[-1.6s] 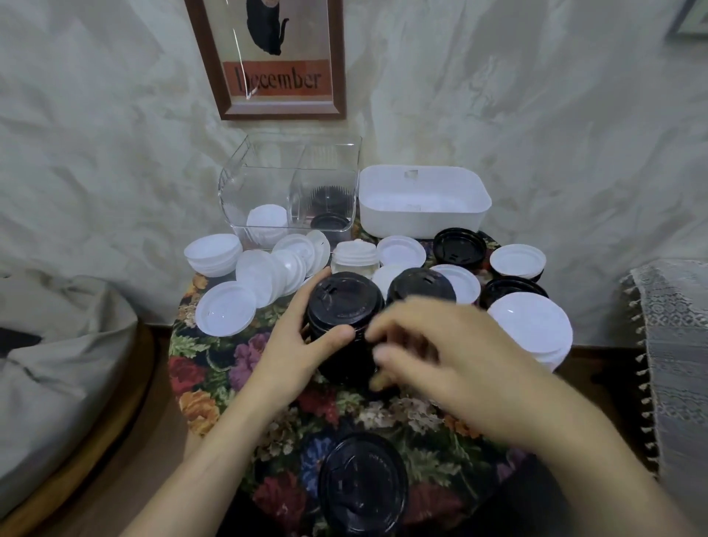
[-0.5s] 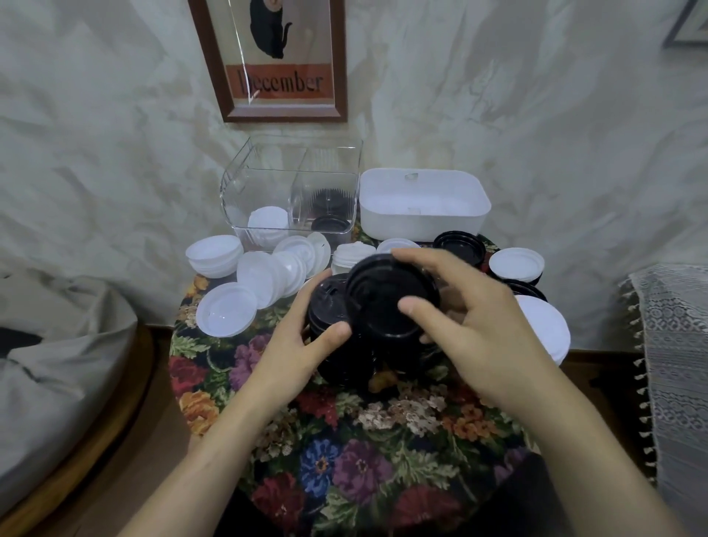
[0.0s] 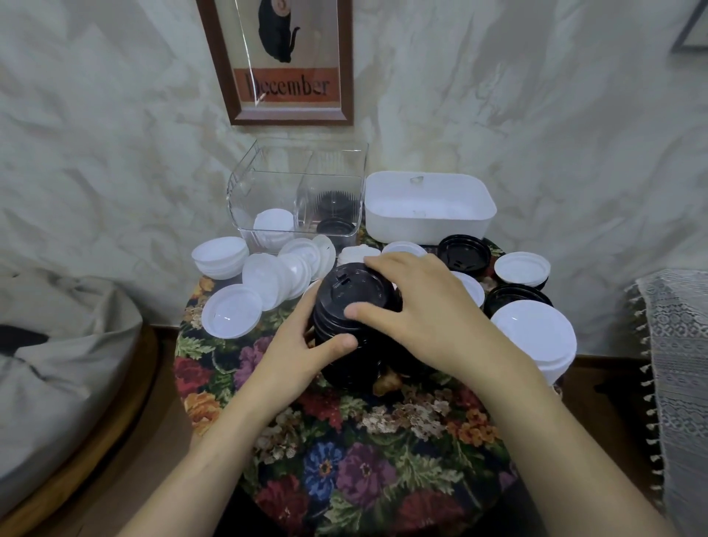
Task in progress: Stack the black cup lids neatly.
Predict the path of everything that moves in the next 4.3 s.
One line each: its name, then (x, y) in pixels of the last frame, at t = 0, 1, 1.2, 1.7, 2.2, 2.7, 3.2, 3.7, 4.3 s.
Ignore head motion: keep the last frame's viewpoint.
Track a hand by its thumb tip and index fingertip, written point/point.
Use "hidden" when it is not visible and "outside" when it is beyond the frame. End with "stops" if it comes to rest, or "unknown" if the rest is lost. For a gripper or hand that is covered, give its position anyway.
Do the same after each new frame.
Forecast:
black cup lid: (354, 293) (344, 306) (345, 304) stops
black cup lid: (464, 251) (464, 251) (464, 251) (464, 251) (464, 251) (462, 251) (457, 248) (411, 252) (402, 262)
left hand: (363, 334)/(345, 275) (363, 357)/(347, 290) (363, 359)/(349, 291) (360, 351)/(336, 276) (352, 335)/(334, 276) (355, 330)/(339, 272) (357, 328)/(341, 271) (355, 329)/(334, 272) (355, 331)/(334, 274)
right hand: (346, 307)/(358, 272) (332, 334)/(345, 287) (329, 335)/(351, 287) (346, 328)/(347, 287) (366, 303)/(353, 273) (469, 257)/(456, 247) (461, 261)/(455, 247) (424, 231)/(404, 221) (405, 262)/(401, 246)

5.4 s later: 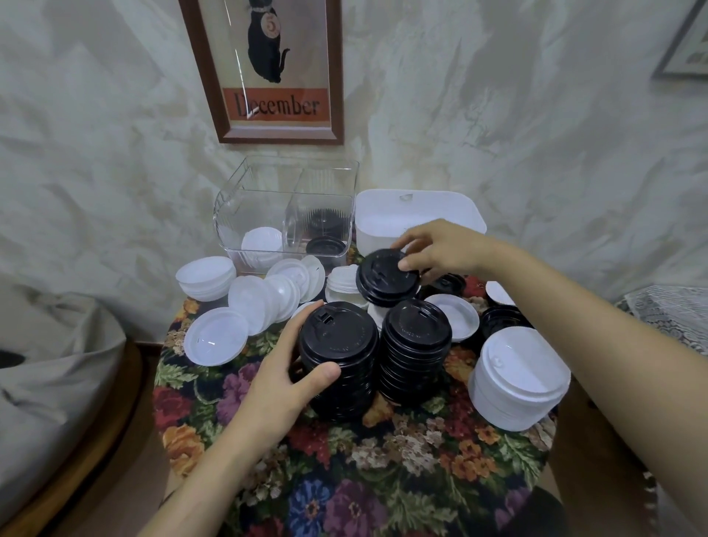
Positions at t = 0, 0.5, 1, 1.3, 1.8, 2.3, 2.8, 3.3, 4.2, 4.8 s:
black cup lid: (387, 276) (334, 315) (333, 319) (333, 321) (334, 324) (335, 325) (334, 327) (338, 327) stops
left hand: (343, 361)/(323, 300) (341, 364)/(325, 302) (337, 366)/(327, 304) (346, 378)/(325, 306) (343, 375)/(325, 308) (348, 387)/(332, 316) (348, 387)/(331, 315) (328, 346)/(322, 293) (337, 354)/(328, 297) (335, 352)/(318, 292)
right hand: (401, 267)/(394, 255) (340, 304)/(324, 282) (340, 352)/(322, 285) (316, 359)/(329, 292) (339, 348)/(343, 308) (340, 357)/(328, 296) (327, 360)/(334, 312) (329, 364)/(335, 313) (331, 363)/(332, 307) (385, 287)/(379, 260)

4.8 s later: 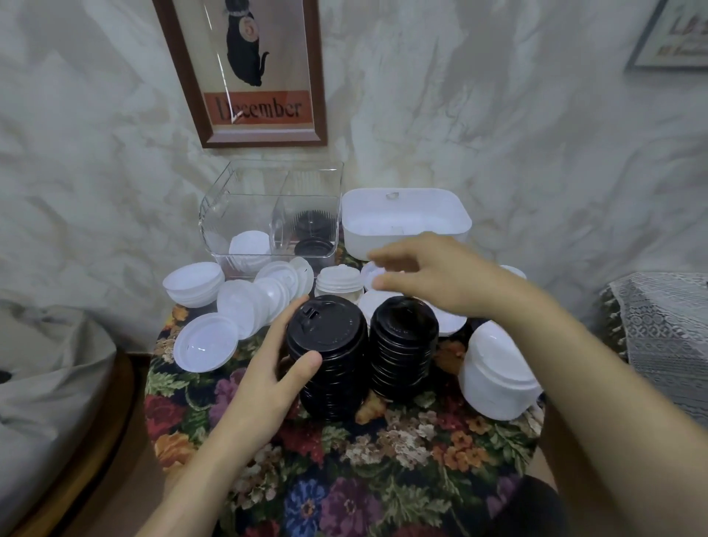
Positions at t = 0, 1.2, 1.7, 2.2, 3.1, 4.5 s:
small black cup lid: hidden (348, 263) (324, 302) (403, 306) (406, 318) (407, 318)
left hand: (323, 351)/(306, 293) (344, 357)/(317, 290) stops
right hand: (372, 285)/(365, 258) (360, 258)/(338, 234) (326, 294)/(305, 270) (412, 287)/(390, 278) (405, 349)/(395, 285) (415, 320)/(405, 282)

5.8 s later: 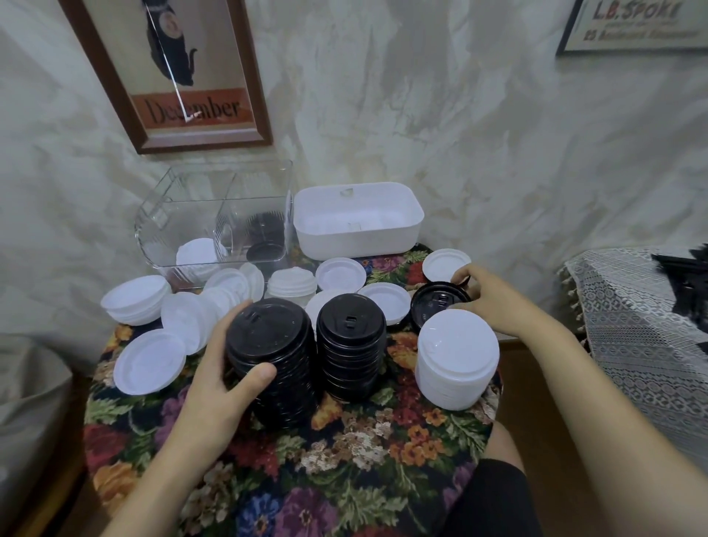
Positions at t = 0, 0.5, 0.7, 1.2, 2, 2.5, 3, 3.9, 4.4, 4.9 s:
black cup lid: (438, 301) (417, 250) (338, 239) (262, 307) (258, 318) (258, 322) stops
left hand: (270, 361)/(256, 299) (270, 364)/(255, 299) (270, 366)/(254, 300) (271, 363)/(253, 296) (248, 358)/(247, 296) (267, 378)/(260, 310) (266, 378)/(264, 316) (275, 387)/(267, 325) (276, 389)/(265, 322) (269, 390)/(266, 322)
right hand: (446, 310)/(453, 288) (426, 245)/(427, 241) (354, 235)/(340, 216) (275, 345)/(256, 284) (261, 358)/(247, 286) (265, 367)/(241, 282) (252, 358)/(238, 279) (255, 363)/(244, 288) (240, 364)/(249, 312) (248, 363)/(249, 298)

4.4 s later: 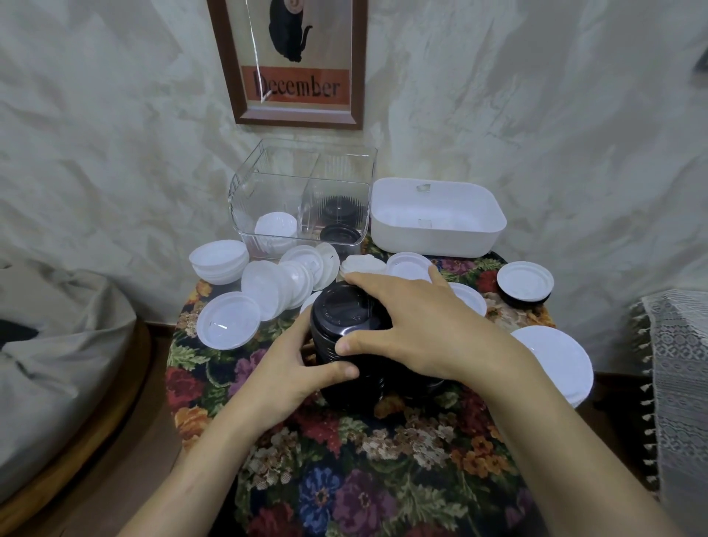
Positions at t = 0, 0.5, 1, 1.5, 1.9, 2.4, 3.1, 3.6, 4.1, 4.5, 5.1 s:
small black cup lid: (523, 301) (523, 301) (523, 301) (523, 301) (523, 301) (486, 276) (493, 278) (502, 285) (507, 277) (504, 275) (509, 255)
small black cup lid: hidden hidden hidden hidden hidden hidden (506, 291) (505, 289) (504, 287) (503, 285) (505, 260)
small white cup lid: (524, 280) (524, 280) (524, 280) (524, 280) (520, 278) (487, 262) (506, 302) (499, 313) (495, 295) (492, 293) (485, 266)
left hand: (359, 371)/(350, 303) (356, 370)/(351, 304) (355, 325)/(344, 276) (359, 334)/(346, 274) (358, 334)/(341, 272) (358, 329)/(342, 271) stops
right hand: (335, 340)/(341, 291) (347, 341)/(347, 278) (356, 337)/(353, 271) (362, 335)/(361, 274) (496, 284)/(498, 253) (482, 270)/(481, 274) (511, 263)/(502, 274) (492, 310)/(488, 272) (494, 285)/(488, 265) (485, 285)/(483, 256) (478, 281)/(491, 245)

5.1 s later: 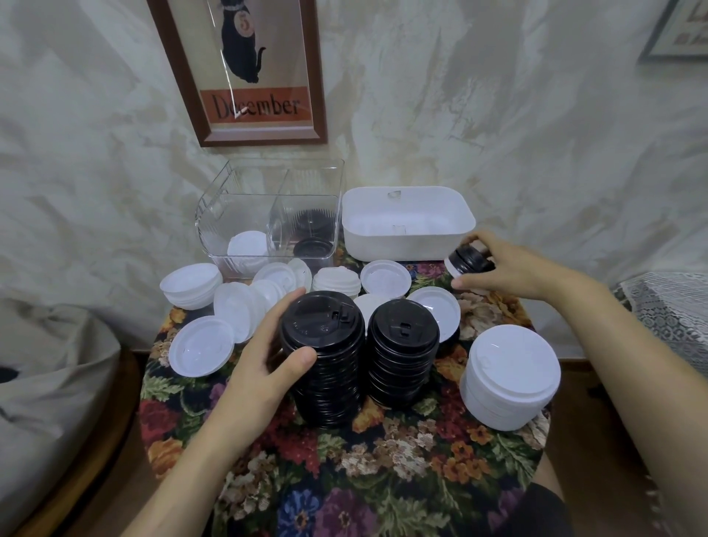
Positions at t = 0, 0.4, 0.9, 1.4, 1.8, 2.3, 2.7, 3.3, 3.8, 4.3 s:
black cup lid: (322, 321) (322, 321) (322, 321) (322, 321) (322, 321) (322, 321) (322, 323) (302, 317) stops
small black cup lid: (470, 258) (431, 264) (423, 266) (427, 248) (405, 300) (402, 315) (403, 319) (404, 322) (407, 330) (408, 328)
small black cup lid: (461, 265) (422, 271) (425, 293) (417, 293) stops
small white cup lid: (452, 269) (416, 275) hidden hidden hidden hidden hidden hidden hidden hidden
wide stack of black lids: (325, 368) (325, 368) (325, 368) (325, 368) (325, 368) (325, 368) (325, 368) (308, 362) stops
left hand: (316, 345)/(304, 288) (316, 345)/(304, 290) (315, 345)/(305, 288) (315, 344)/(304, 288) (315, 345)/(304, 288) (314, 345)/(304, 289) (346, 387)/(309, 291) (313, 381)/(284, 285) (340, 424)/(342, 409) (415, 407)/(363, 343)
right hand: (447, 285)/(458, 248) (421, 293)/(414, 263) (402, 292)/(414, 264) (402, 277)/(406, 244) (385, 348)/(370, 269) (400, 343)/(388, 287) (401, 347)/(389, 302) (402, 347)/(392, 301) (407, 338)/(395, 297) (405, 344)/(394, 305)

